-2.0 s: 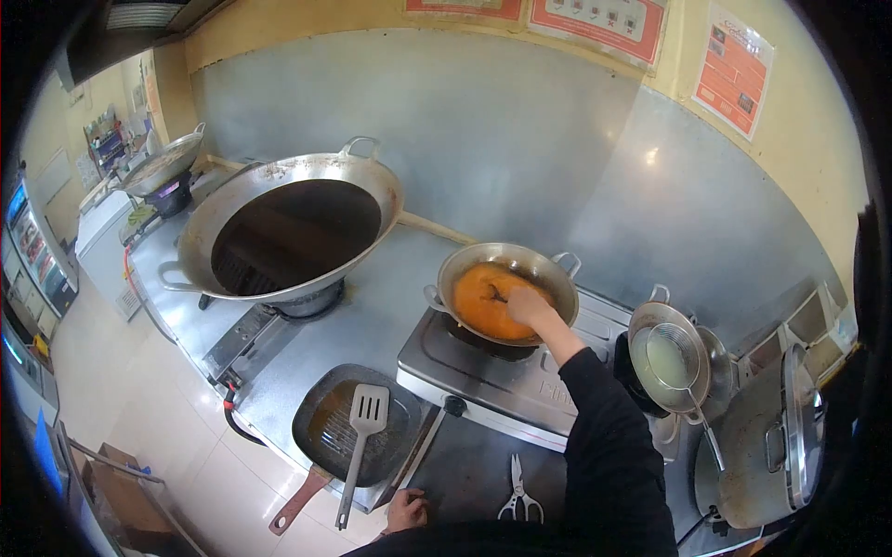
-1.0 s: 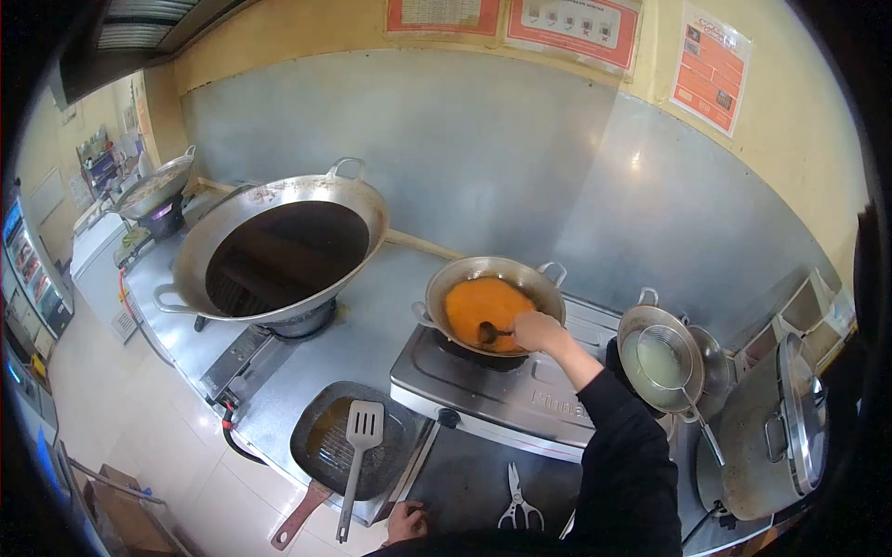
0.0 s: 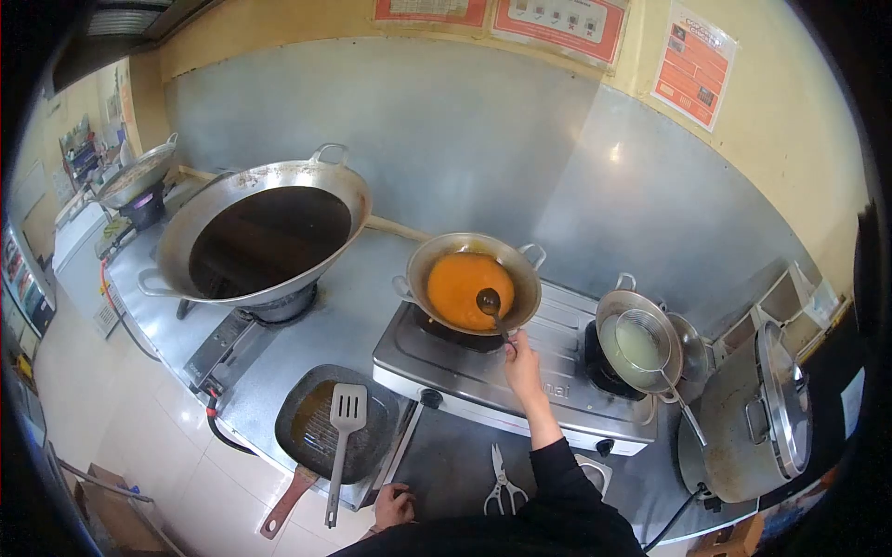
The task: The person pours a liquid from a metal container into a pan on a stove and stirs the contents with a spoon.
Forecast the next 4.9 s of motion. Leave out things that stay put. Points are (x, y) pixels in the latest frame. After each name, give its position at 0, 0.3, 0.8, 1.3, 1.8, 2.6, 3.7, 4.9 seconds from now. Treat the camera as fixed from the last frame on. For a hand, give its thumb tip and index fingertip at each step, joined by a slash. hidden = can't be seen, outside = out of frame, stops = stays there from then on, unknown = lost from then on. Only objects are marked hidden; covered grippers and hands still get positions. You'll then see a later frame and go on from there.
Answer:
metal spoon: (493, 312) (490, 297) (475, 283) (490, 310) (507, 306) (469, 276) (499, 314) (497, 309)
right hand: (511, 345)/(514, 337) (511, 308)/(514, 300) (489, 290)/(491, 293) (513, 313)/(512, 314) (543, 303)/(529, 302) (480, 280)/(485, 283) (535, 315)/(523, 312) (532, 325)/(526, 315)

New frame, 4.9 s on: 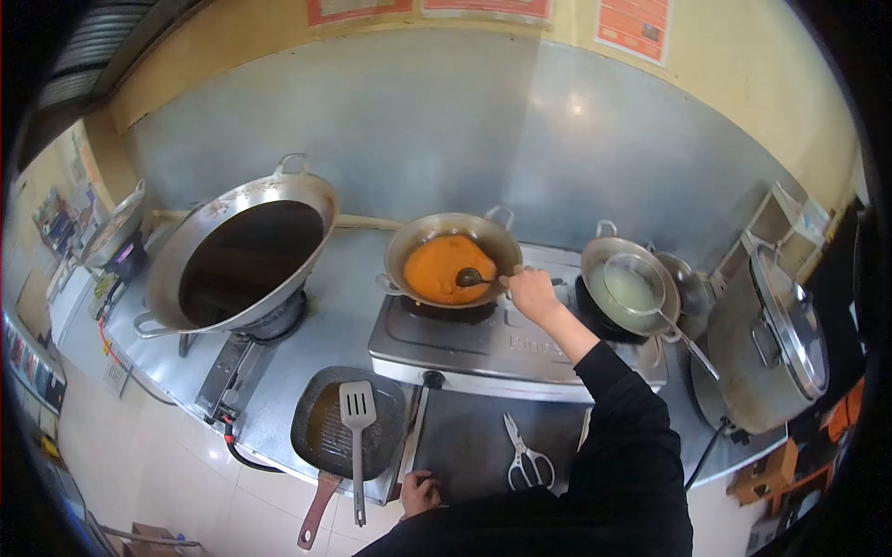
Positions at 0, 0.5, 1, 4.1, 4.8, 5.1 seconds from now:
metal spoon: (477, 278) (521, 291) (520, 263) hidden hidden hidden
left hand: (434, 487)/(434, 483) (431, 490)/(438, 488) (456, 482)/(461, 473) unknown
right hand: (515, 288)/(507, 279) (546, 323)/(543, 313) (540, 284)/(536, 274) unknown

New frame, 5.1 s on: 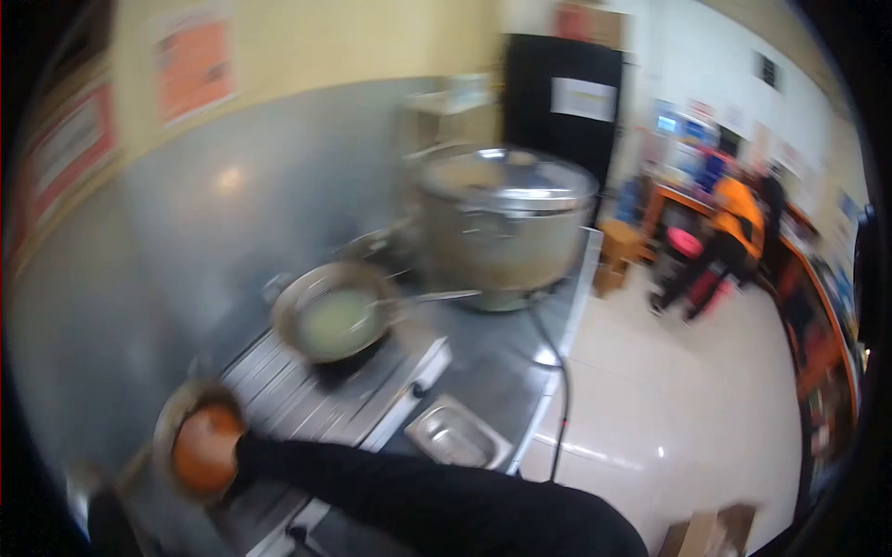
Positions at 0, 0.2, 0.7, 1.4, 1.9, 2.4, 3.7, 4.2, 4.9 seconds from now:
metal spoon: hidden hidden (189, 438) (218, 451) (219, 460) (191, 447) (187, 453) (192, 454) (208, 433)
left hand: outside/(379, 554) outside outside outside outside stops
right hand: (197, 426)/(192, 417) (208, 453)/(202, 447) (196, 429)/(200, 426) (225, 437)/(227, 429) (224, 442)/(220, 442) (198, 431)/(202, 427) (200, 446)/(202, 440) (201, 442)/(207, 439) (212, 425)/(218, 416)

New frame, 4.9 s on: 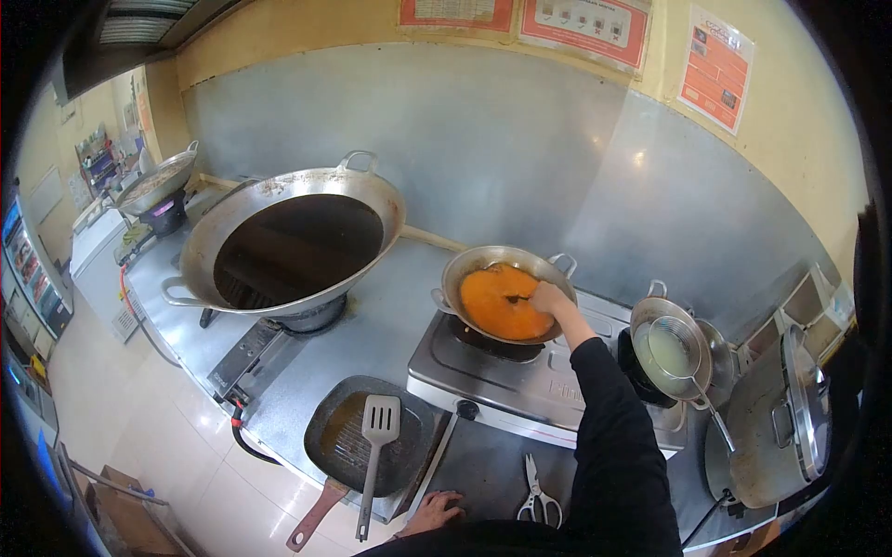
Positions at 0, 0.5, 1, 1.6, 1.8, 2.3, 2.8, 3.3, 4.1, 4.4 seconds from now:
metal spoon: (519, 298) (488, 300) (520, 327) (511, 301) (505, 282) (511, 276) (523, 312) (540, 322) (508, 278) (520, 293)
right hand: (531, 299)/(539, 300) (504, 306)/(505, 305) (545, 331)/(542, 328) (536, 303)/(538, 305) (527, 287)/(529, 289) (530, 288)/(532, 291) (541, 318)/(542, 320) (565, 328)/(556, 322) (527, 283)/(528, 284) (543, 297)/(543, 298)

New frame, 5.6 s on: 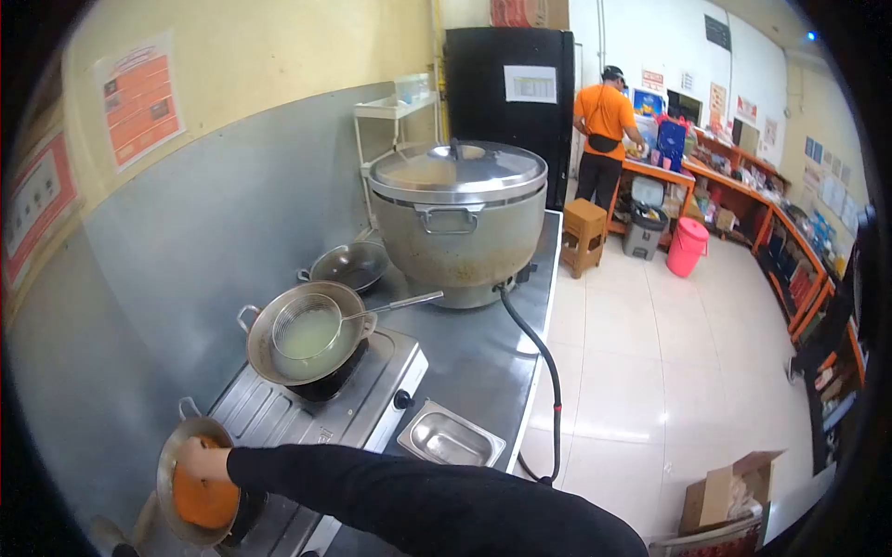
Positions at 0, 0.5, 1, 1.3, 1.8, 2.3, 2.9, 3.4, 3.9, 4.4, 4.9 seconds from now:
metal spoon: hidden hidden (194, 499) (204, 507) (201, 514) (202, 507) (205, 517) (202, 516) (205, 506) (195, 491) (213, 512)

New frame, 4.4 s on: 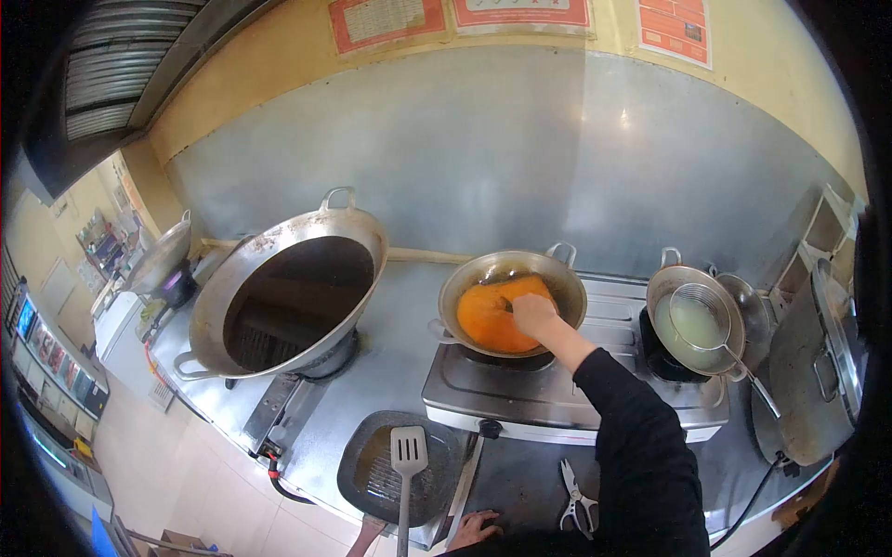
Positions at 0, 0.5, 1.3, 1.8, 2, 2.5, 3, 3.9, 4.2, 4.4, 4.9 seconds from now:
metal spoon: (506, 305) (500, 331) (513, 332) (509, 293) (520, 290) (540, 323) (553, 323) (558, 319) (539, 322) (519, 309) (532, 288)
right hand: (515, 312)/(521, 312) (519, 335)/(518, 333) (538, 330)/(538, 331) (532, 293)/(534, 293) (540, 291)/(542, 292) (563, 323)/(564, 322) (584, 321)/(572, 318) (586, 307)/(574, 307) (567, 319)/(555, 315) (544, 307)/(538, 303) (548, 292)/(551, 293)

